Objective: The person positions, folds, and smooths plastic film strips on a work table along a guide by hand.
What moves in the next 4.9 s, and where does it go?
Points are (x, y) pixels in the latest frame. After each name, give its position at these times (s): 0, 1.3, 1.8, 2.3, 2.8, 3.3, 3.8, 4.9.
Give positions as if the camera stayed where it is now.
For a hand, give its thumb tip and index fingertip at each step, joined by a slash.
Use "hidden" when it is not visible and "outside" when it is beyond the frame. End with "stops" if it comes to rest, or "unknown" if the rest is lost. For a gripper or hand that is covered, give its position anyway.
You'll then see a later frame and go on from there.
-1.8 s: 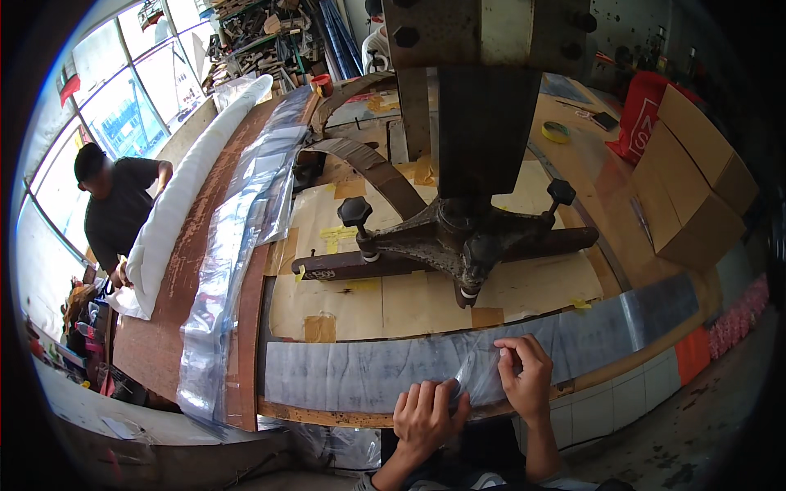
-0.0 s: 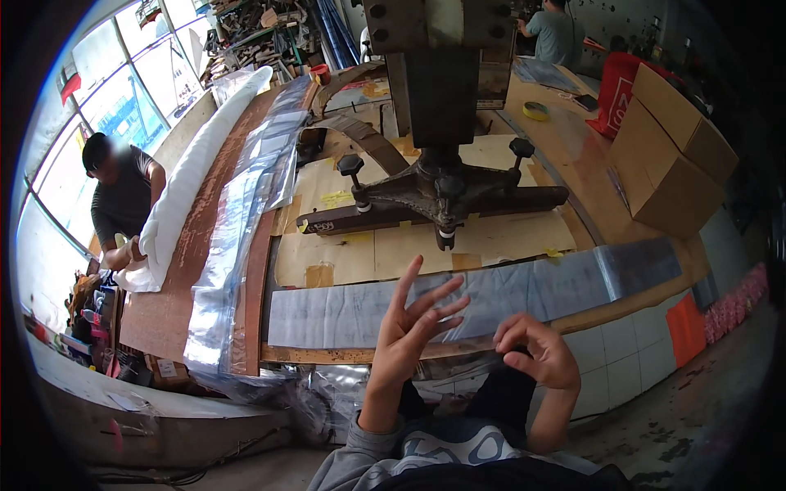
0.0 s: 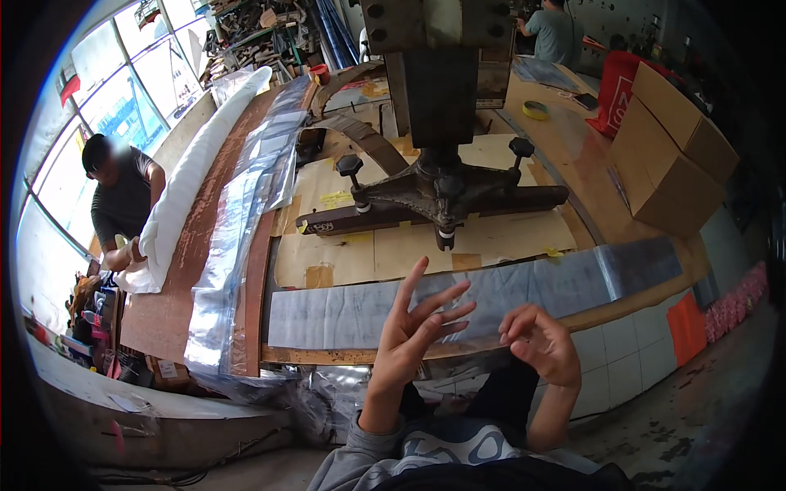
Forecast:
clear plastic film strip: (475, 341) (454, 317) (460, 327) (464, 328) (456, 307) stops
left hand: (440, 314)/(420, 262) (422, 280)/(391, 241) (450, 357)/(427, 311) (450, 361)/(445, 333) (438, 343)/(437, 320) stops
right hand: (508, 352)/(507, 338) (482, 310)/(485, 280) (483, 294)/(483, 281) (479, 280)/(479, 267) (466, 252)/(469, 244) stops

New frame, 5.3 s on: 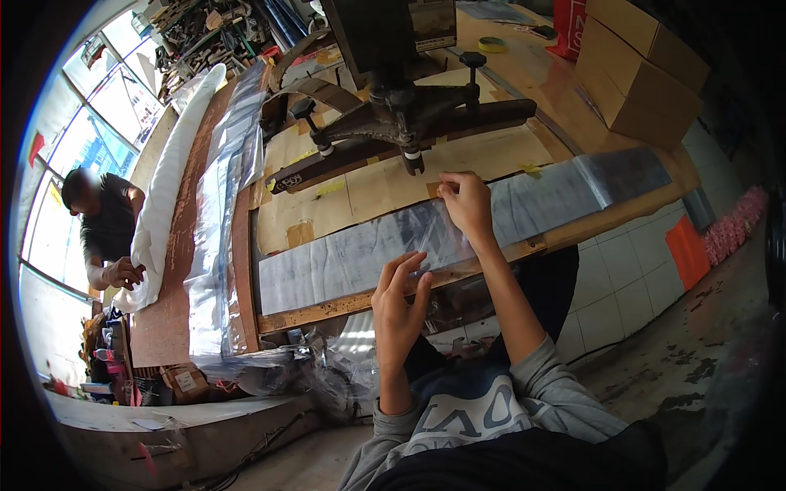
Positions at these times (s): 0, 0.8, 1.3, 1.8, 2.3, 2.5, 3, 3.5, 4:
clear plastic film strip: (440, 234) (426, 237) (398, 231) (393, 231) (392, 231) (396, 229) (415, 234) (431, 226) (449, 239)
left hand: (428, 276)/(422, 256) (412, 192)/(405, 174) (386, 184)/(381, 170) (385, 184)/(374, 166) (386, 186)/(375, 168) (389, 185)/(378, 169) (398, 193)/(389, 174) (410, 188)/(397, 171) (410, 192)/(400, 176)
right hand: (442, 184)/(444, 179) (439, 183)/(442, 174) (413, 176)/(421, 176) (410, 174)/(415, 172) (414, 177)/(419, 174) (415, 175)/(420, 173) (423, 178)/(426, 171) (439, 173)/(439, 166) (526, 203)/(494, 221)

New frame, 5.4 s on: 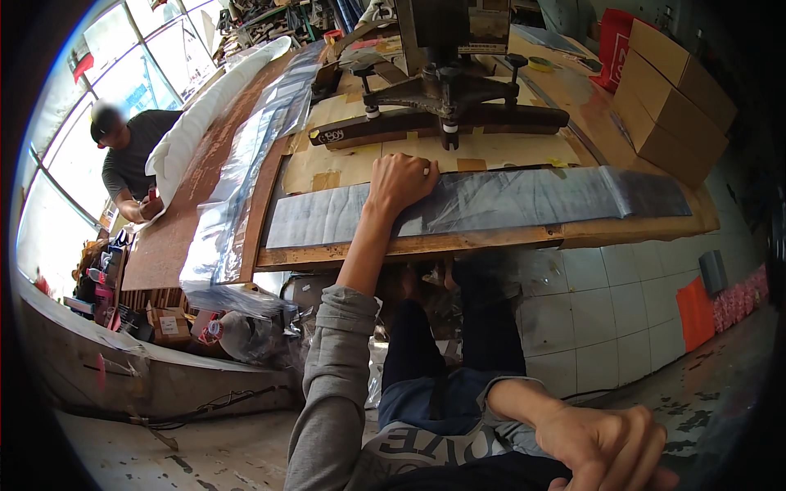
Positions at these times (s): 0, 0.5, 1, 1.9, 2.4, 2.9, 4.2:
clear plastic film strip: (461, 221) (460, 221) (455, 218) (462, 239) (491, 228) (493, 224) (488, 216)
left hand: (435, 164)/(425, 168) (435, 164)/(424, 168) (417, 152)/(407, 160) (424, 205)/(394, 179) (462, 225)/(406, 171) (460, 223)/(398, 168) (454, 230)/(445, 204)
right hand: (683, 482)/outside (675, 481)/outside (648, 214)/(594, 258) (497, 254)/(493, 230) (521, 221)/(523, 190) (528, 228)/(528, 195) (532, 227)/(540, 197)

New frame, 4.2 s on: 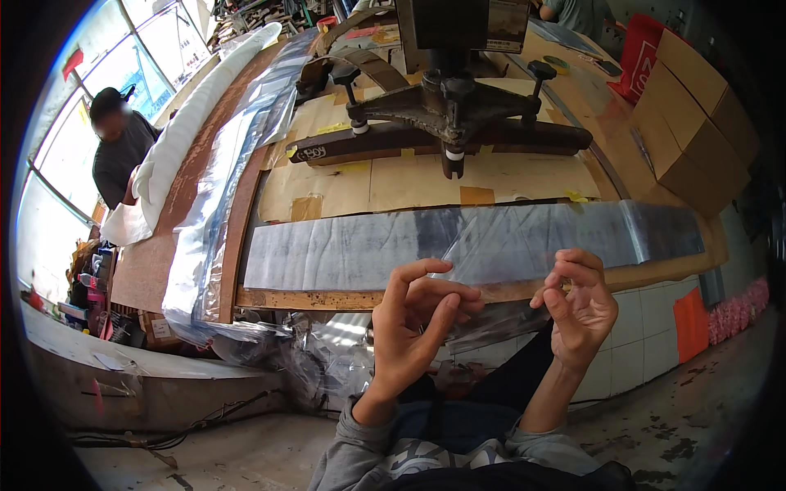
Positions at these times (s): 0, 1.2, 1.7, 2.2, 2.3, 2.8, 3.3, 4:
clear plastic film strip: (494, 282) (497, 286) (496, 282) (495, 275) (492, 265) (463, 251) (458, 262) (467, 263)
left hand: (452, 296)/(443, 264) (438, 297)/(448, 296) (451, 296)/(428, 277) (447, 277)/(431, 259) (440, 255)/(430, 241) (411, 208)/(407, 194) (411, 216)/(379, 190) (423, 223)/(410, 206)
right hand: (544, 295)/(559, 262) (547, 289)/(549, 289) (548, 289)/(555, 280) (545, 266)/(552, 249) (540, 244)/(544, 224) (518, 204)/(521, 165) (510, 208)/(516, 180) (519, 209)/(517, 200)

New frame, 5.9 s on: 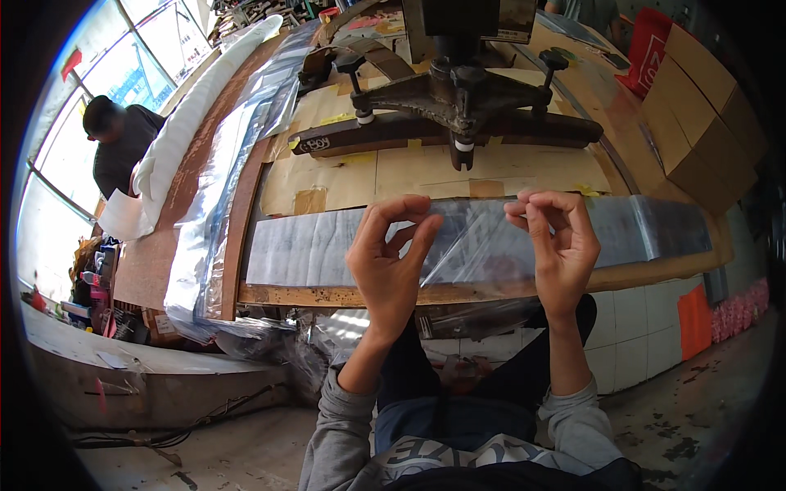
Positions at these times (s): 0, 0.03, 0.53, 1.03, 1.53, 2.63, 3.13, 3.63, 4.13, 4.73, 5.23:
clear plastic film strip: (472, 258) (472, 258) (472, 256) (459, 246) (463, 237) (470, 240) (471, 242) (468, 242) stops
left hand: (434, 221)/(421, 200) (435, 221)/(421, 200) (430, 219)/(421, 196) (421, 190)/(424, 182) (423, 176)/(433, 163) (429, 191)/(426, 157) (430, 190)/(428, 160) (428, 191)/(427, 160) (428, 186)/(429, 155) (449, 213)/(440, 173) (453, 202)/(444, 165)
right hand: (530, 208)/(531, 198) (530, 208)/(531, 199) (532, 204)/(531, 198) (492, 183)/(493, 182) (493, 167)/(491, 164) (504, 174)/(487, 155) (511, 179)/(492, 154) (492, 187)/(493, 171) (495, 185)/(494, 166) (473, 212)/(494, 181) (481, 197)/(496, 174)

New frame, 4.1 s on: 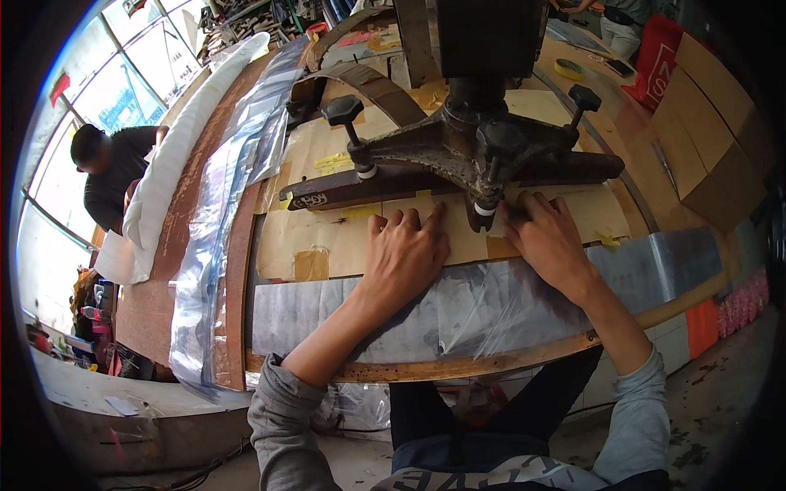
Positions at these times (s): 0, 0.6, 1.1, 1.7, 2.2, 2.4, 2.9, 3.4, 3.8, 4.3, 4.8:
left hand: (438, 238)/(437, 203) (463, 271)/(451, 224) (467, 258)/(455, 215) (481, 297)/(484, 237) (489, 282)/(485, 230) (489, 279)/(483, 231) (485, 278)/(478, 228) unknown
right hand: (509, 230)/(507, 209) (488, 267)/(508, 228) (495, 247)/(509, 218) (487, 276)/(502, 223) (496, 262)/(502, 223) (493, 274)/(501, 238) (492, 260)/(500, 221) (497, 257)/(501, 220) stops

